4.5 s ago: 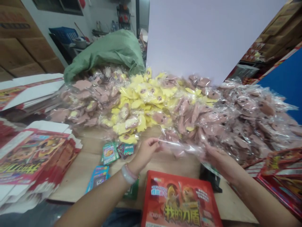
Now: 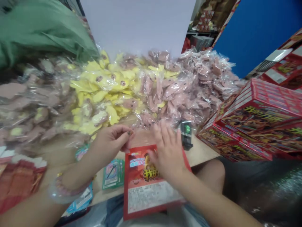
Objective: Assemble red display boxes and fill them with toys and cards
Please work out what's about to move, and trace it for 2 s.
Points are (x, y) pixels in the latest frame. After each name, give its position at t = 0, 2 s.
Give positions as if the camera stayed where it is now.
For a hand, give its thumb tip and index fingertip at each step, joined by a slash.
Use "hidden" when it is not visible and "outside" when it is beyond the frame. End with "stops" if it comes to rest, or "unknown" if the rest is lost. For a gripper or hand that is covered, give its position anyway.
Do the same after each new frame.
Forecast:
bundle of red toy boxes: (153, 177) (159, 166)
clear plastic wrapping bag: (150, 158) (157, 160)
right hand: (158, 148)/(163, 128) (184, 152)/(194, 165)

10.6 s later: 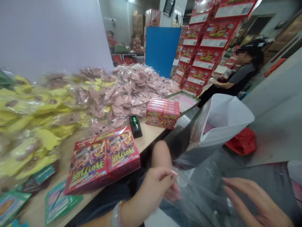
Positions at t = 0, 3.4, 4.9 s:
bundle of red toy boxes: (103, 159) (103, 159) (111, 160)
clear plastic wrapping bag: (203, 192) (81, 193) (107, 153)
right hand: (216, 192)/(210, 182) (115, 160)/(125, 152) (123, 126)/(130, 131)

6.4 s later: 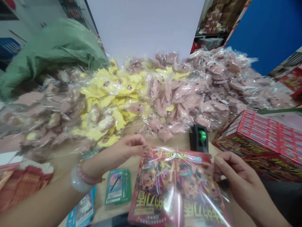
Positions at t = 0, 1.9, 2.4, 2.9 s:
bundle of red toy boxes: (174, 188) (185, 210) outside (167, 182)
clear plastic wrapping bag: (179, 184) (187, 202) (180, 225) (166, 176)
left hand: (149, 150)/(147, 151) (153, 213)/(153, 192) (153, 179)/(143, 199) unknown
right hand: (221, 159)/(220, 167) outside unknown

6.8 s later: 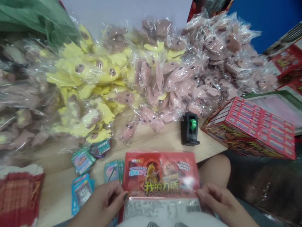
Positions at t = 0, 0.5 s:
left hand: (129, 190)/(118, 206) (120, 185)/(113, 187)
right hand: (197, 189)/(206, 205) (203, 187)/(212, 190)

